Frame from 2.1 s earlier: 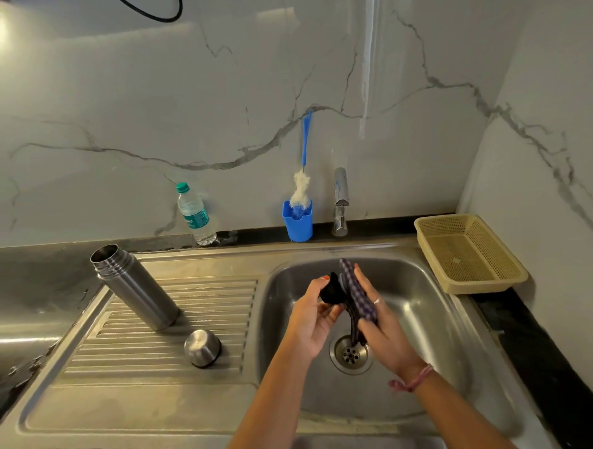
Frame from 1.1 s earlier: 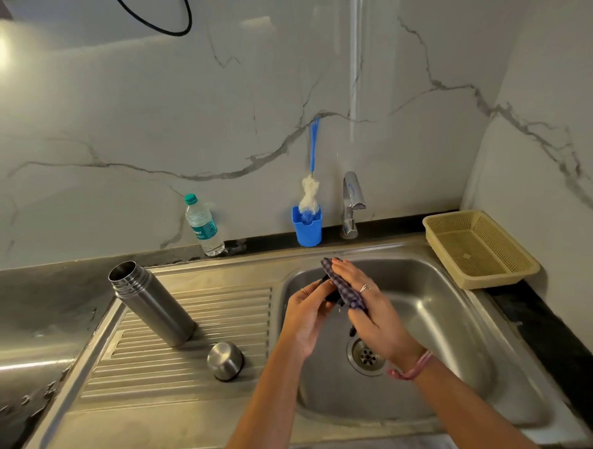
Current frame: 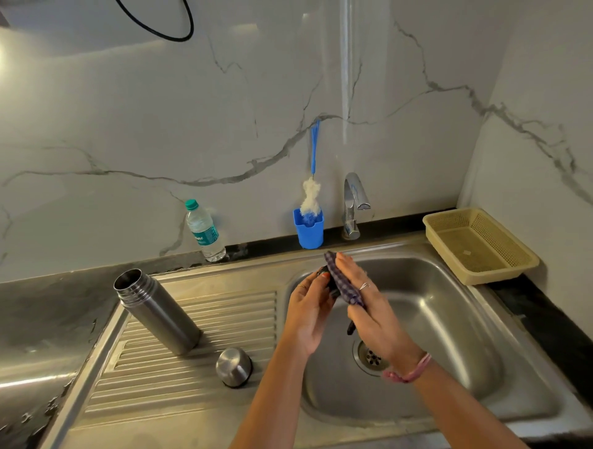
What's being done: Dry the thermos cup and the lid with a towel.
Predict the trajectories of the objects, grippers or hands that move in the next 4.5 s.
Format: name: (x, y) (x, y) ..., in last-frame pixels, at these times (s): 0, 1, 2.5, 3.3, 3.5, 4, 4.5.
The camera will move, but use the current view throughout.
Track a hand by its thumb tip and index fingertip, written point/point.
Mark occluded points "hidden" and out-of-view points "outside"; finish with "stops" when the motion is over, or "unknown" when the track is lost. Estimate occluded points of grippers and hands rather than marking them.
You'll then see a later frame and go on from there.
black thermos stopper lid: (330, 282) (338, 280) (345, 277) (356, 276) (351, 271) (343, 274) (348, 283)
checkered towel: (344, 284) (353, 278) (358, 274) (372, 276) (369, 273) (362, 273) (359, 275)
left hand: (330, 276)/(336, 273) (338, 274)/(347, 273) (339, 273)/(345, 271) (353, 273)/(357, 266) (345, 268)/(353, 264) (351, 270)/(358, 272) (355, 277)/(358, 274)
right hand: (347, 298)/(336, 256) (352, 294)/(343, 250) (357, 282)/(351, 245) (375, 280)/(363, 252) (369, 277)/(362, 244) (362, 281)/(353, 250) (363, 285)/(341, 251)

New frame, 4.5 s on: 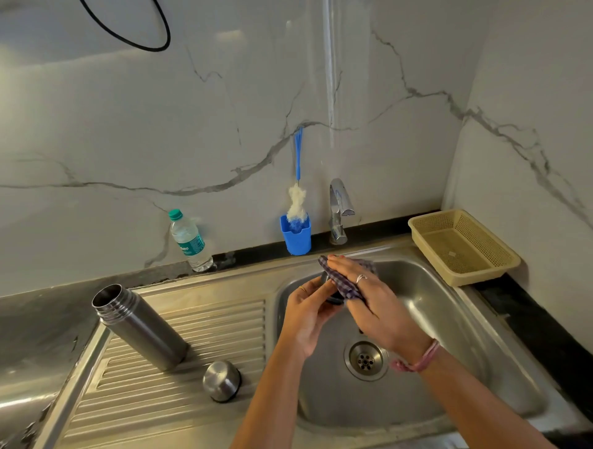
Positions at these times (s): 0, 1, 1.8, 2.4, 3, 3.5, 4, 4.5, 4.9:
black thermos stopper lid: (334, 291) (333, 285) (318, 287) (260, 305) (231, 329) (224, 332) stops
steel thermos cup: (221, 380) (221, 380) (221, 380) (221, 380) (221, 380) (221, 380) (219, 382) (246, 359) (305, 335)
checkered towel: (344, 282) (355, 285) (338, 286) (317, 323) (302, 341) (310, 338) (314, 346) (333, 338) (358, 328)
left hand: (340, 285)/(344, 282) (341, 286)/(338, 278) (322, 285)/(320, 278) (275, 315)/(254, 293) (241, 338)/(225, 318) (234, 340)/(219, 322) (236, 400)/(207, 363) (263, 376)/(247, 349) (320, 342)/(292, 316)
right hand: (348, 293)/(326, 259) (356, 294)/(338, 266) (341, 295)/(322, 267) (328, 315)/(307, 296) (316, 333)/(298, 311) (325, 330)/(313, 310) (327, 336)/(320, 333) (339, 315)/(337, 317) (361, 306)/(355, 313)

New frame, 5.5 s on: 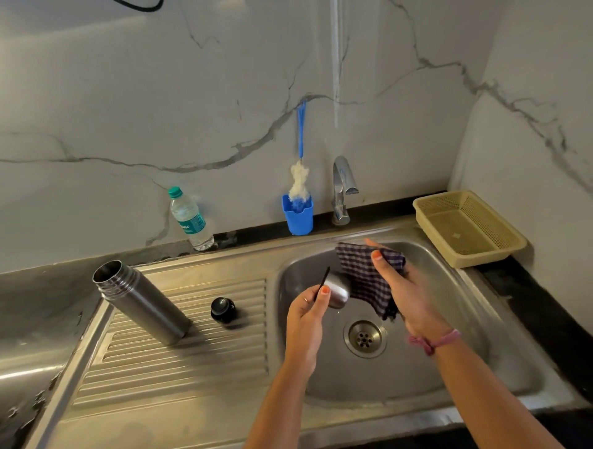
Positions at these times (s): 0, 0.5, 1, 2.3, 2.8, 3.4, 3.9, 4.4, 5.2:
steel thermos cup: (335, 289) (342, 272) (327, 273) (346, 277) (353, 272) (368, 261) (374, 263) (362, 258) (364, 277)
checkered towel: (370, 274) (356, 257) (340, 262) (356, 259) (363, 254) (384, 284) (387, 285) (378, 242) (389, 296)
left hand: (329, 288)/(342, 297) (335, 272)/(350, 274) (330, 265)/(345, 265) (341, 270)/(355, 275) (350, 256)/(361, 264) (352, 266)/(367, 262) (364, 276)/(371, 265) (361, 270)/(371, 267) (363, 298)/(370, 270)
right hand: (373, 255)/(367, 239) (349, 253)/(337, 251) (333, 271)/(325, 249) (352, 259)/(341, 251) (364, 258)/(353, 241) (382, 236)/(363, 238) (390, 240)/(367, 247) (370, 242)/(355, 229) (371, 244)/(353, 257)

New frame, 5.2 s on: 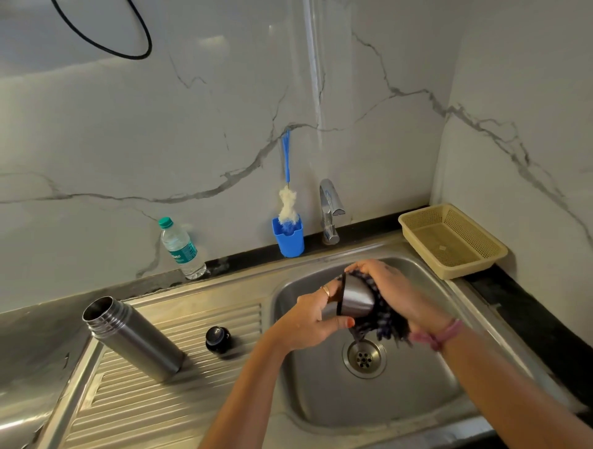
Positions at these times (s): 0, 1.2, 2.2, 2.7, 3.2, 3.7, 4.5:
steel thermos cup: (356, 295) (361, 295) (353, 290) (365, 295) (353, 288) (356, 294) (340, 282)
checkered towel: (382, 313) (385, 318) (374, 312) (386, 319) (359, 269) (376, 311) (350, 268)
left hand: (357, 317)/(362, 289) (350, 309)/(357, 304) (339, 305)/(349, 302) (354, 311)/(360, 300) (359, 303)/(361, 300) (351, 315)/(357, 305) (345, 284)/(353, 291)
right hand: (360, 263)/(344, 277) (364, 267)/(344, 280) (358, 256)/(343, 272) (361, 265)/(348, 286) (361, 265)/(344, 259) (358, 261)/(340, 270) (348, 273)/(336, 256)

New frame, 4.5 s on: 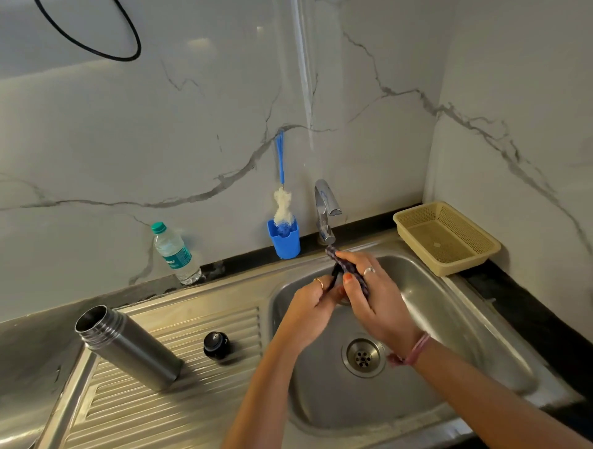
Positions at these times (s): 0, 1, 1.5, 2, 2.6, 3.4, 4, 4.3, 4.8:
steel thermos cup: (340, 282) (341, 284) (325, 273) hidden hidden (351, 297) (273, 317) (252, 348) (214, 384)
checkered towel: (349, 268) (358, 310) (340, 263) (332, 275) (328, 282) (373, 323) (346, 328) (325, 334) (306, 347)
left hand: (345, 284)/(353, 291) (332, 306)/(337, 274) (323, 267)/(343, 267) (327, 279)/(345, 276) (321, 282)/(338, 280) (333, 311)/(341, 301) (270, 328)/(271, 317) (250, 352)/(236, 345) (224, 390)/(190, 374)
right hand: (348, 273)/(335, 257) (349, 262)/(335, 280) (340, 278)/(335, 248) (334, 284)/(321, 260) (330, 297)/(315, 269) (341, 273)/(345, 286) (339, 294)/(343, 303) (329, 293)/(303, 323) (314, 307)/(284, 332)

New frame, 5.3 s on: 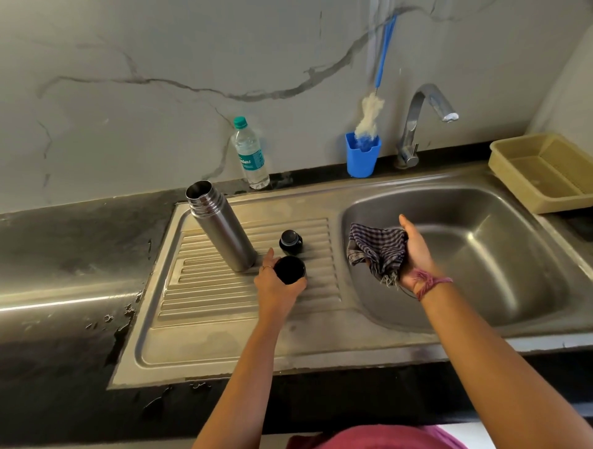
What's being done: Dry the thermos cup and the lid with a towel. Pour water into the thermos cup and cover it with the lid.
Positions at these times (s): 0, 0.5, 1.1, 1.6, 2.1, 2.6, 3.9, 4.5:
checkered towel: (378, 249) (374, 249) (382, 246) (415, 247) (456, 239) (515, 225) (554, 168) (562, 164)
left hand: (307, 279)/(270, 251) (308, 280)/(272, 250) (355, 255)/(331, 223) (421, 261)/(401, 251) (439, 214)/(430, 227) (483, 196)/(480, 188) (534, 148)/(534, 134) (523, 120)/(527, 110)
right hand: (397, 215)/(360, 234) (394, 222)/(365, 234) (403, 239)/(378, 231) (419, 236)/(404, 239) (470, 259)/(453, 253) (550, 247)/(539, 236) (590, 174)/(588, 180) outside

